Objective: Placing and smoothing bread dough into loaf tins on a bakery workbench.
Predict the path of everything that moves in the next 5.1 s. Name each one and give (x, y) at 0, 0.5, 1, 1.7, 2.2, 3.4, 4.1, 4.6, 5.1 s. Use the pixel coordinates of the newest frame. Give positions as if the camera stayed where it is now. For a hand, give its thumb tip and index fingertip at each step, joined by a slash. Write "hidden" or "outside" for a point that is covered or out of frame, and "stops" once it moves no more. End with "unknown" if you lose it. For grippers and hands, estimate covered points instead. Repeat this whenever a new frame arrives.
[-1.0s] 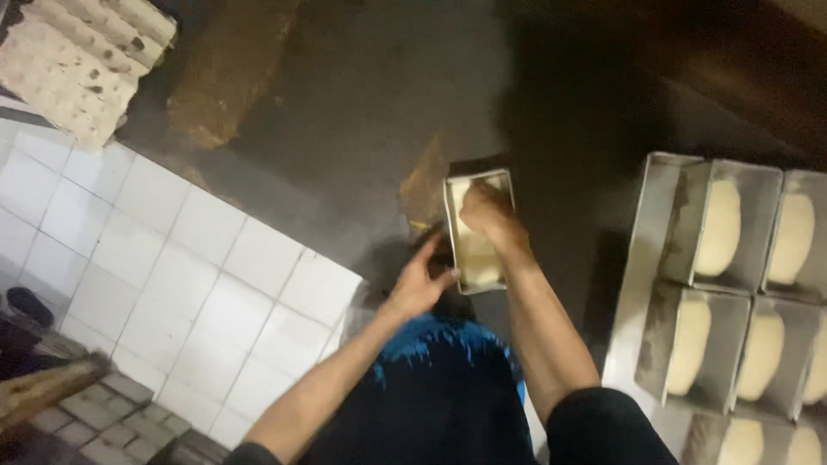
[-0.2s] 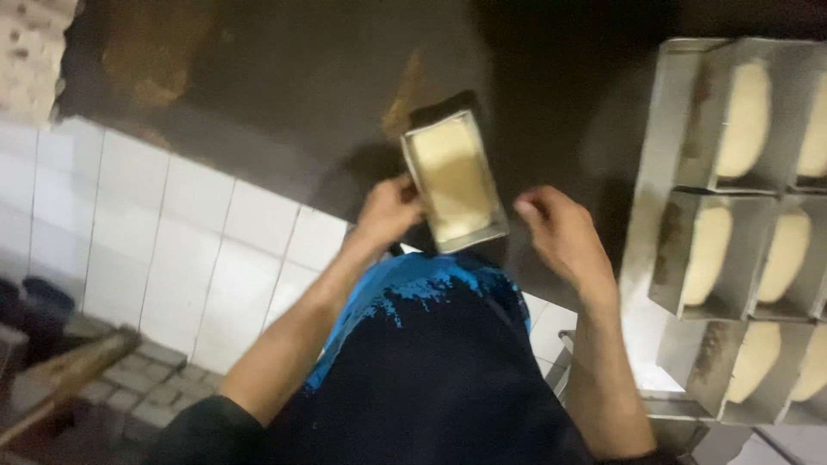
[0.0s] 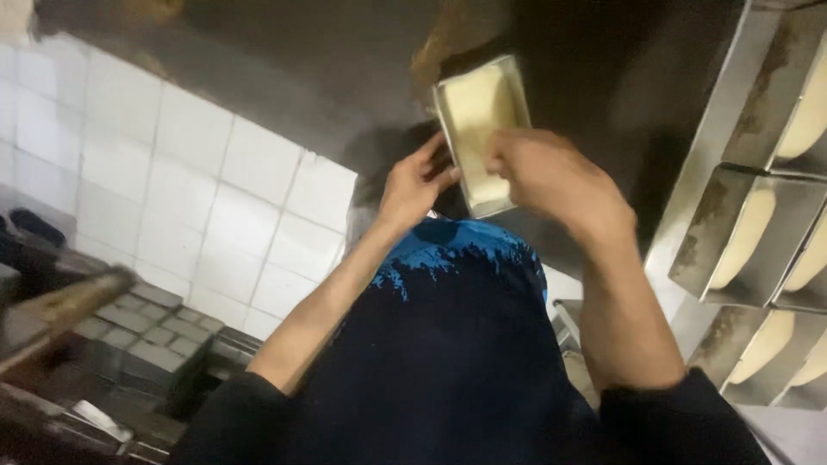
metal loaf tin with flattened dough: (486, 136) (467, 144) (478, 159) (472, 152) (465, 146) (472, 150) (469, 160) (476, 162) (471, 153)
left hand: (460, 178)/(443, 137) (442, 179)/(429, 137) (445, 187)/(432, 145) (442, 187)/(430, 142) (441, 186)/(428, 145) stops
right hand: (497, 169)/(491, 163) (473, 166)/(473, 157) (459, 153)/(459, 148) (458, 190)/(468, 184) (471, 205)/(476, 200) (457, 168)/(456, 169) (482, 185)/(487, 188) (481, 203)/(491, 197) (474, 207)/(479, 207)

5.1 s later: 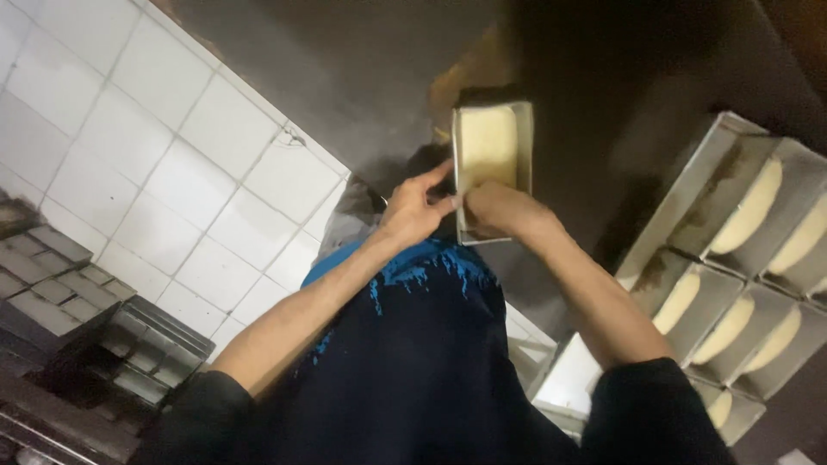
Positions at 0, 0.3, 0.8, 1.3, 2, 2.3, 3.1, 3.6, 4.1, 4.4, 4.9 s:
left hand: (458, 202)/(453, 160) (457, 200)/(451, 155) (456, 197)/(450, 154) (458, 195)/(451, 152) (454, 193)/(451, 150) (456, 196)/(450, 152) (457, 196)/(453, 151) (452, 203)/(447, 161) (491, 199)/(482, 184) (472, 147)/(469, 137) (474, 182)/(458, 156)
right hand: (479, 223)/(483, 224) (466, 217)/(472, 216) (468, 145)/(468, 138) (469, 167)/(471, 164) (485, 200)/(488, 201) (491, 216)/(492, 219) (480, 214)/(481, 215) (467, 203)/(477, 203) (643, 199)/(637, 185) (616, 238)/(608, 240) (495, 145)/(490, 136)

